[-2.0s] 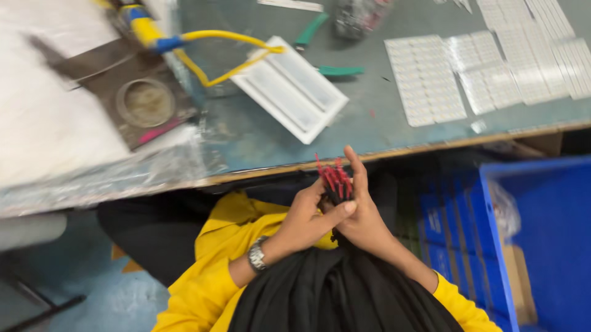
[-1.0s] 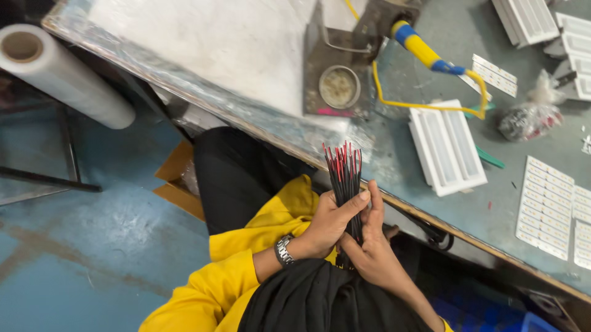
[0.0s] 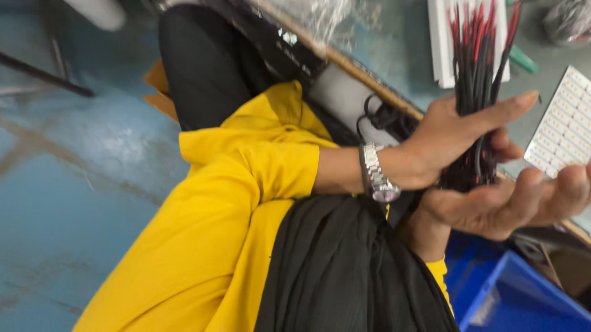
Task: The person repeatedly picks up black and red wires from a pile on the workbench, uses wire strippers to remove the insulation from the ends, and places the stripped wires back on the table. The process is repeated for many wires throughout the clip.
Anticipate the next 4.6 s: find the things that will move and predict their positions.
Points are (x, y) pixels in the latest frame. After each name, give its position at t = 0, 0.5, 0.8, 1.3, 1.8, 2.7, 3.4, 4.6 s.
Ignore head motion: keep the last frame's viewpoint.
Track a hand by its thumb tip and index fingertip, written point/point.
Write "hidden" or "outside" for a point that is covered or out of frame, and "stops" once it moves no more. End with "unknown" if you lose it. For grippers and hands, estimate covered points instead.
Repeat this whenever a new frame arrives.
large bundle of black and red wires: (477, 97) (485, 110) (462, 95) (379, 155) (349, 150) (367, 108) (344, 68) (368, 129)
small bundle of black and red wires: hidden hidden hidden hidden (412, 150) (492, 130) (525, 109) (512, 117)
left hand: (523, 107)/(503, 129) (530, 125)/(515, 151) (480, 141)/(466, 151) (383, 183)/(381, 181) (366, 167)/(371, 168) (394, 114)/(397, 127) (370, 77)/(355, 96) (364, 142)/(358, 144)
right hand: (470, 203)/(522, 176) (517, 171)/(504, 160) (501, 216)/(530, 170) (387, 158)/(376, 156) (381, 160)/(367, 153) (463, 149)/(439, 140) (516, 119)/(506, 112) (487, 125)/(478, 119)

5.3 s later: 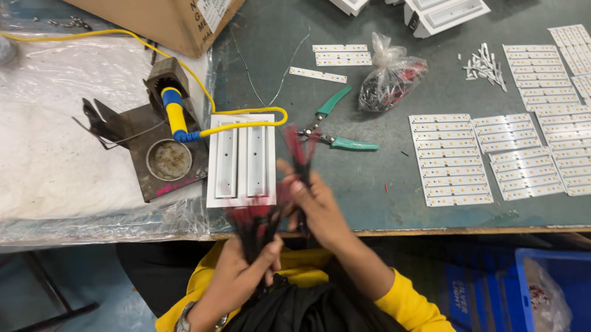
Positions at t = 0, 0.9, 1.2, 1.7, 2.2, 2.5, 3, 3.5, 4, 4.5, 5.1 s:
large bundle of black and red wires: (256, 240) (331, 182) (330, 172) (350, 165) (341, 169) stops
small bundle of black and red wires: (303, 180) (353, 175) (353, 175) hidden hidden hidden hidden hidden hidden hidden hidden
green-handled wire strippers: (328, 129) (328, 129) (328, 129) (339, 110) (540, 46) (562, 241) (365, 284) (353, 283) (355, 286) stops
single black and red wire: hidden hidden hidden hidden hidden hidden (341, 242) (334, 254) (334, 259) (332, 259) (327, 259)
left hand: (277, 242)/(281, 246) (339, 180)/(352, 180) (335, 177)/(337, 180) (348, 161)/(338, 158) (352, 151)/(358, 130) (365, 165)/(370, 152) (343, 244)/(344, 240) (337, 258)/(337, 253) (328, 261)/(340, 254) (337, 263)/(340, 257) (332, 263)/(335, 261)
right hand: (301, 183)/(292, 177) (331, 213)/(360, 156) (339, 147)/(329, 96) (337, 131)/(310, 91) outside (567, 259)/(563, 208) (364, 318)/(351, 263) (350, 316)/(344, 256) (353, 317)/(342, 260) (354, 320)/(338, 261) (350, 322)/(335, 264)

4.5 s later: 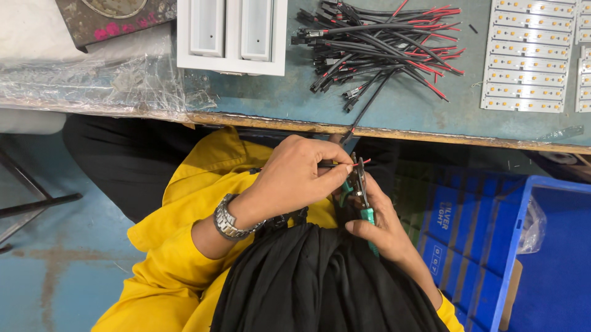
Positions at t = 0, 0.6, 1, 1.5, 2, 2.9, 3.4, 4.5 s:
green-handled wire strippers: (362, 196) (356, 199) (362, 192) (384, 172) (392, 168) (400, 168) (398, 163) (423, 159)
single black and red wire: (340, 165) (334, 165) (341, 153) (369, 125) (388, 113) (396, 107) (395, 102) hidden
left hand: (347, 170)/(350, 164) (340, 169)/(342, 168) (347, 157)/(351, 151) (384, 133)/(382, 135) (406, 122)/(402, 130) (410, 122)/(399, 136) (412, 121)/(398, 132) (358, 32)/(342, 28)
right hand: (351, 229)/(342, 171) (346, 230)/(337, 173) (353, 223)/(342, 162) (366, 201)/(365, 144) (385, 200)/(375, 133) (393, 200)/(376, 140) (384, 191)/(376, 140) (422, 192)/(405, 126)

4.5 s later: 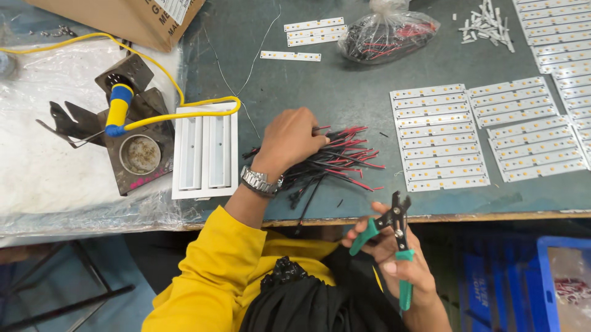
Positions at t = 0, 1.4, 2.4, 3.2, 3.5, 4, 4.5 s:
green-handled wire strippers: (391, 235) (393, 245) (375, 252) (372, 253) (369, 249) stops
single black and red wire: (319, 129) (350, 197) (336, 211) (336, 213) (334, 211) (334, 208) (333, 206)
left hand: (323, 138)/(311, 136) (356, 201)/(364, 202) (340, 217)/(355, 212) (349, 217)/(351, 215) (347, 215)/(348, 213) (348, 211)/(353, 215) (347, 214)/(351, 218)
right hand: (392, 268)/(374, 205) (383, 274)/(383, 205) (358, 277)/(364, 211) (357, 282)/(363, 213) (352, 279)/(358, 212) (354, 278)/(352, 220) (354, 278)/(346, 225)

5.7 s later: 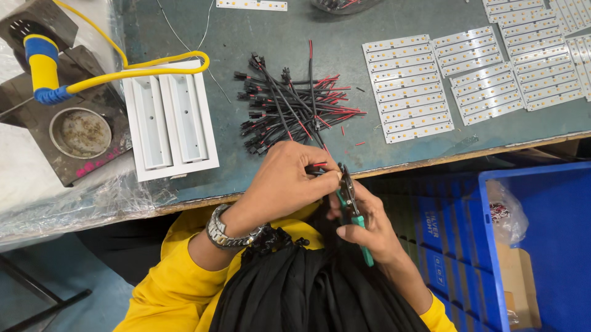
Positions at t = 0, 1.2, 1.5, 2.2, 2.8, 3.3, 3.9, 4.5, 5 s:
green-handled wire strippers: (351, 207) (367, 192) (362, 187) (364, 180) (356, 193) (352, 198) (356, 199) stops
single black and red wire: (312, 85) (308, 57) (309, 44) (323, 66) (328, 143) (325, 166) (329, 172) (323, 173) (322, 172)
left hand: (333, 177)/(335, 176) (313, 66)/(296, 57) (317, 47)/(308, 47) (340, 64)/(336, 69) (330, 148)/(327, 150) (331, 172)/(328, 168) (319, 172)/(340, 174) (335, 174)/(335, 175) (333, 173)/(331, 176)
right hand: (343, 233)/(330, 186) (362, 218)/(348, 162) (358, 214)/(344, 159) (359, 208)/(348, 148) (349, 221)/(339, 159) (343, 228)/(335, 166) (349, 228)/(338, 179) (349, 234)/(333, 172) (346, 233)/(332, 179)

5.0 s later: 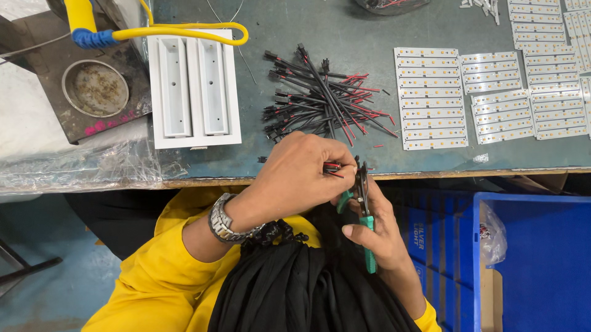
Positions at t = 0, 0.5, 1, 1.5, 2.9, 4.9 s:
green-handled wire strippers: (361, 205) (359, 206) (359, 206) (359, 209) (366, 201) (401, 207)
single black and red wire: (336, 169) (335, 168) (334, 168) (334, 168) (337, 155) hidden
right hand: (348, 232)/(340, 178) (345, 231)/(342, 175) (345, 233)/(340, 184) (349, 236)/(339, 179) (360, 228)/(349, 169) (391, 232)/(392, 168)

